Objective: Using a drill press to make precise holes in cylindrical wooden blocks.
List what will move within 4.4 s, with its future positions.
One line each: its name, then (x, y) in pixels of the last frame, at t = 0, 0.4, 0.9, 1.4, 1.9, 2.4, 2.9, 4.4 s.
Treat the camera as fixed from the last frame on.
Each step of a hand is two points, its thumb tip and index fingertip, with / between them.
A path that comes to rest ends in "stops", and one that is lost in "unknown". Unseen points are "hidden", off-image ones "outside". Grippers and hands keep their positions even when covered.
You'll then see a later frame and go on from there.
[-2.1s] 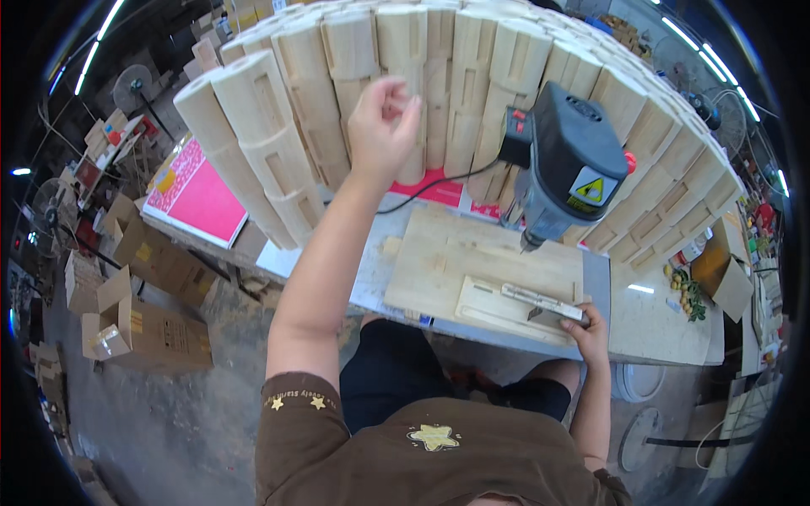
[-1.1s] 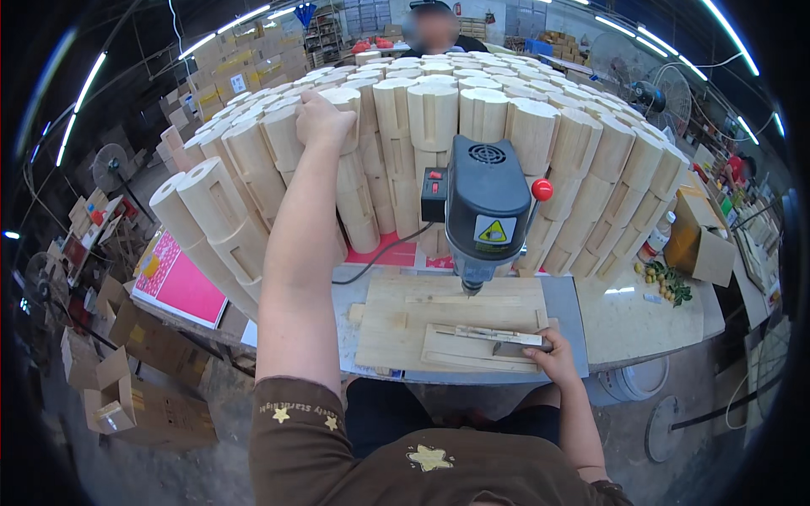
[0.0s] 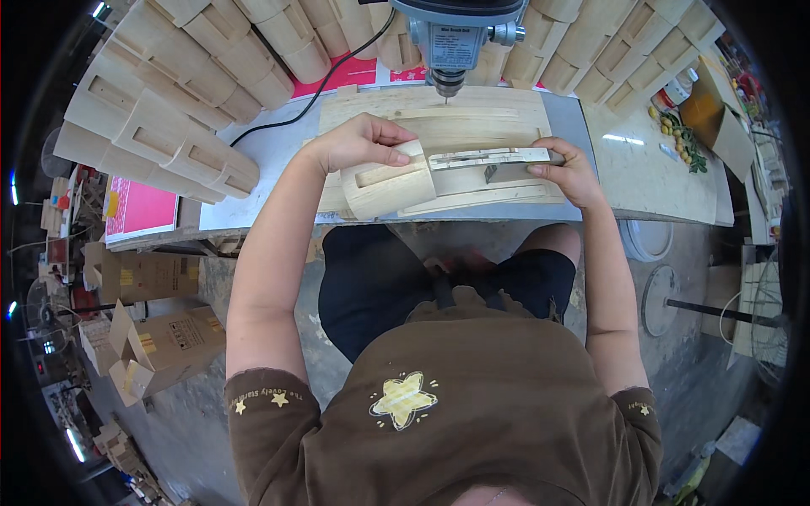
grooved cylindrical wooden block: (387, 181) (414, 174) (439, 172) (443, 125) (427, 128) (426, 128) (427, 127) (449, 128)
wooden jig with metal guide bar: (487, 175) (488, 172) (489, 174) (487, 131) (473, 133) (472, 133) (473, 134) (493, 133)
drill press feed lever with red knob: outside outside outside outside outside (583, 4) (527, 116) outside
left hand: (407, 163)/(414, 141) (429, 131)/(438, 122) (377, 158)/(380, 156) (430, 169)/(402, 127) (408, 167)/(400, 137) (406, 165)/(396, 141) (406, 166)/(398, 140) (428, 163)/(420, 141)
right hand: (530, 169)/(528, 150) (526, 167)/(525, 149) (526, 172)/(536, 146) (517, 134)/(531, 110) (552, 55)/(552, 33) outside (514, 111)/(511, 101) outside

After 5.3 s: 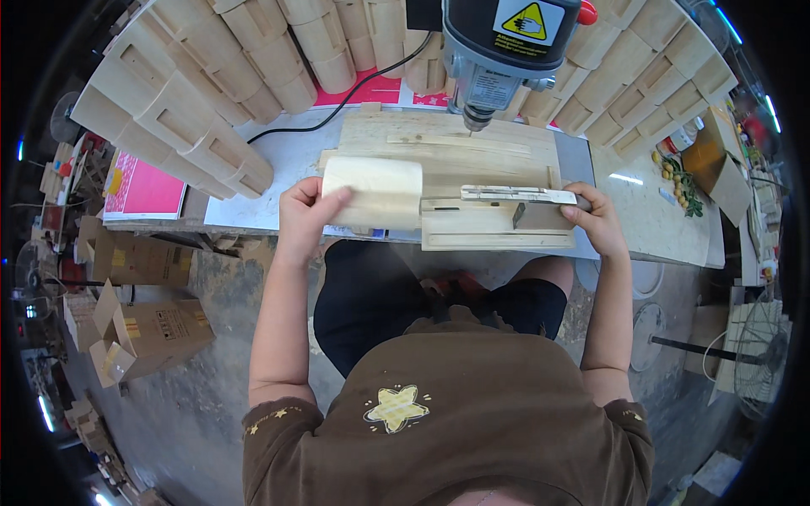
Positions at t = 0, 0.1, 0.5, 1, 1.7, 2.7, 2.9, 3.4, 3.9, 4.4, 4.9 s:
grooved cylindrical wooden block: (372, 194) (370, 189) (423, 203) (463, 181) (443, 154) (446, 154) (444, 155) (473, 155) (472, 157) (471, 156) (470, 163)
wooden jig with metal guide bar: (501, 215) (495, 214) (491, 216) (502, 193) (486, 164) (488, 165) (486, 166) (513, 167) (511, 167) (511, 166) (509, 175)
drill press feed lever with red knob: (587, 14) (587, 14) (587, 14) (587, 14) (587, 14) (545, 169) (556, 171) (608, 30) (542, 169) (595, 14) (586, 13)
left hand: (352, 190)/(346, 192) (343, 175)/(343, 188) (395, 178)/(395, 200) (434, 215)/(427, 178) (421, 188)/(411, 159) (422, 187)/(414, 160) (421, 188)/(412, 162) (448, 190)/(438, 153) (448, 191)/(439, 153) (445, 187)/(437, 159) (442, 190)/(434, 163)
right hand: (560, 210)/(559, 197) (557, 213)/(557, 198) (536, 217)/(536, 201) (533, 190)/(538, 171) (539, 135)/(541, 123) (530, 154)/(530, 145) (543, 148)/(543, 141) (580, 7)/(578, 26) (531, 158)/(532, 147) outside/(575, 11) (535, 177)/(536, 158)

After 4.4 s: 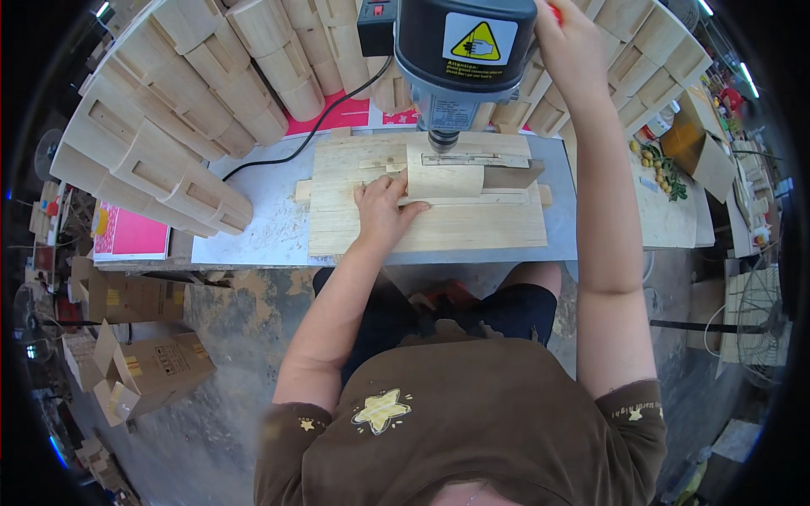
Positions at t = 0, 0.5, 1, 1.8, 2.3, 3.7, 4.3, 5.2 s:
grooved cylindrical wooden block: (444, 172) (443, 184) (295, 257) (421, 219) (423, 175) (412, 174) (441, 174) (440, 175)
wooden jig with metal guide bar: (486, 177) (485, 188) (453, 244) (476, 218) (475, 178) (459, 181) (486, 179) (482, 178)
drill press feed lever with red knob: (556, 15) (546, 16) (546, 16) (546, 16) (546, 16) (530, 182) (578, 79) (561, 29)
left hand: (422, 206)/(411, 178) (419, 210)/(409, 183) (290, 216)/(299, 227) (424, 231)/(405, 207) (409, 216)/(396, 177) (394, 215)/(384, 188) (420, 212)/(413, 177) (418, 211)/(409, 177)
right hand: (532, 2)/(535, 14) (510, 186)/(510, 167) (511, 240)/(511, 223) (500, 217)/(501, 199) (496, 174)/(500, 154) (517, 157)/(519, 152) (548, 53)/(550, 64) (538, 16)/(535, 20)

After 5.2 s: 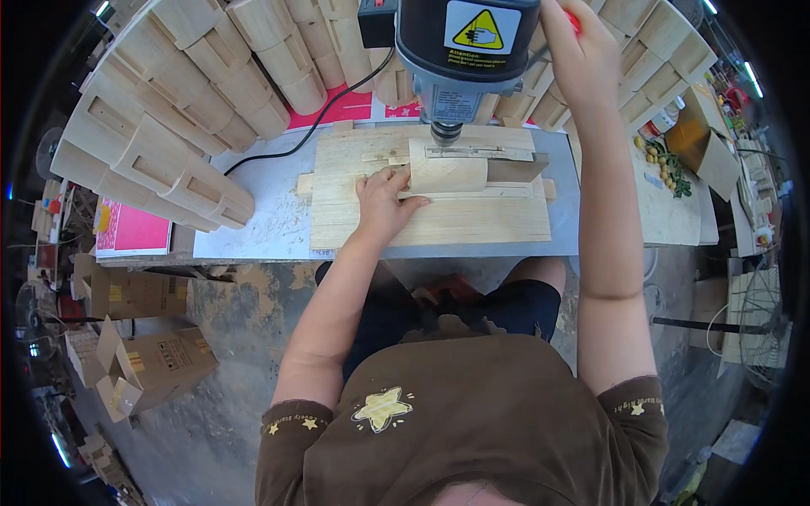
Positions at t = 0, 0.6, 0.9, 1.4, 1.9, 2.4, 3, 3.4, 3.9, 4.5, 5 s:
grooved cylindrical wooden block: (448, 167) (443, 177) (349, 190) (256, 174) stops
grooved cylindrical wooden block: (266, 23) (266, 23) (266, 23) (266, 23) (266, 23) (266, 23) (262, 8) (267, 16) (281, 24) (363, 220) (388, 235)
wooden jig with metal guide bar: (490, 172) (488, 187) (456, 223) (462, 219) (464, 218) (460, 224) stops
drill press feed lever with red knob: (572, 23) (556, 10) stops
left hand: (424, 204)/(416, 169) (426, 208)/(413, 183) (330, 213)/(317, 191) (275, 189)/(254, 176) (289, 136)/(255, 115) outside/(155, 23) outside/(218, 11) (299, 15)/(255, 40) (300, 30)/(253, 46) (356, 219)/(353, 201) (382, 227)/(381, 213)
right hand: (549, 9)/(546, 13) (513, 184)/(513, 165) (515, 210)/(511, 195) (515, 215)/(515, 202) (514, 219)/(516, 205) (510, 224)/(514, 209) (509, 223)/(513, 210) (505, 227)/(508, 212) (505, 228)/(508, 214) (510, 213)/(508, 196) (510, 213)/(509, 195)

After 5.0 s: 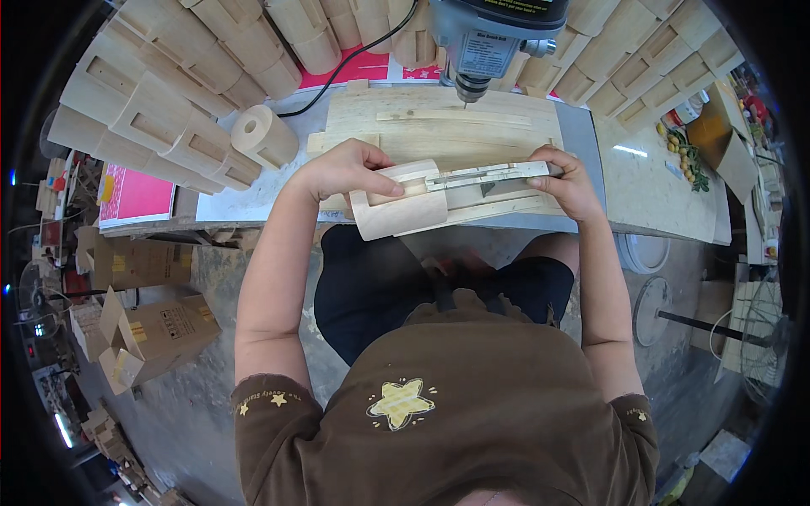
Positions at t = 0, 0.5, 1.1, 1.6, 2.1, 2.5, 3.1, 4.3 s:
grooved cylindrical wooden block: (399, 200) (436, 180) (465, 151) (443, 133) (439, 136) (432, 138) (410, 144) (469, 136)
wooden jig with metal guide bar: (477, 192) (482, 185) (508, 165) (486, 138) (485, 140) (480, 139) (466, 144) (517, 139)
drill press feed lever with red knob: outside outside outside outside outside (595, 109) (573, 135) (592, 127)
left hand: (393, 190)/(392, 176) (390, 135)/(393, 124) (439, 203)/(418, 153) (419, 168)/(405, 129) (421, 168)/(410, 132) (411, 168)/(399, 142) (406, 168)/(398, 144) (443, 165)/(430, 139)
right hand: (529, 183)/(528, 164) (529, 183)/(532, 166) (533, 163)/(537, 146) (513, 137)/(516, 109) outside (563, 97)/(573, 99) (537, 118)/(542, 110) (559, 115)/(560, 112)

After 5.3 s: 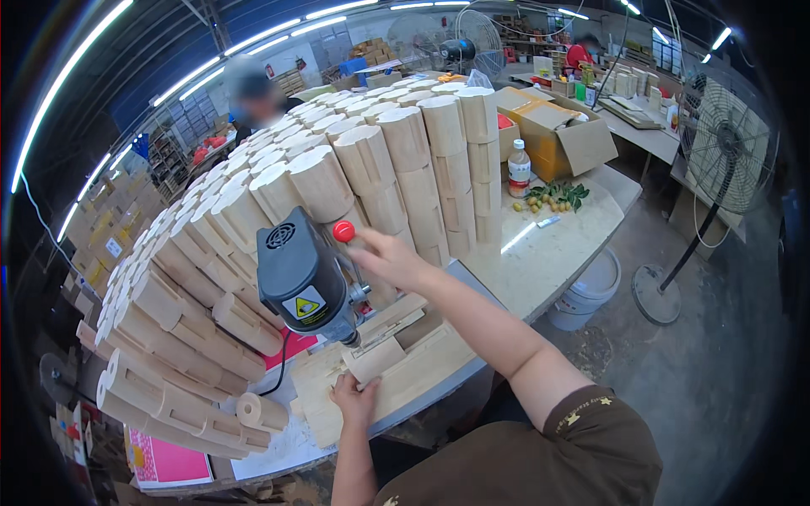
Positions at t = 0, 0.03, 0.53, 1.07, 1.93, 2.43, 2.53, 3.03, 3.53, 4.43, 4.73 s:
grooved cylindrical wooden block: (373, 355) (376, 354) (346, 393) (340, 414) (386, 381) (378, 355) (368, 356) (363, 361) stops
wooden jig with metal guide bar: (405, 335) (408, 334) (403, 367) (404, 382) (419, 367) (407, 344) (398, 345) stops
drill press feed lever with red knob: (343, 231) (345, 230) (345, 230) (345, 230) (345, 230) (345, 230) (345, 230) (345, 230) (392, 285) (353, 219) (369, 230)
left hand: (378, 381)/(364, 376) (377, 381)/(364, 375) (346, 417)/(335, 414) (317, 412)/(323, 425) (357, 387)/(369, 394) (382, 390)/(357, 373) (373, 389)/(347, 370) (367, 394)/(346, 376) (370, 392)/(351, 374) (361, 394)/(344, 382) (365, 394)/(346, 380)
right hand: (349, 251)/(353, 247) (360, 272)/(363, 264) (431, 344)/(426, 334) (430, 355)/(422, 345) (431, 356)/(423, 346) (417, 332)/(413, 316) (408, 332)/(403, 317) (358, 221)/(360, 211) (373, 287)/(375, 280) (335, 221)/(349, 230) (348, 235)/(361, 237)

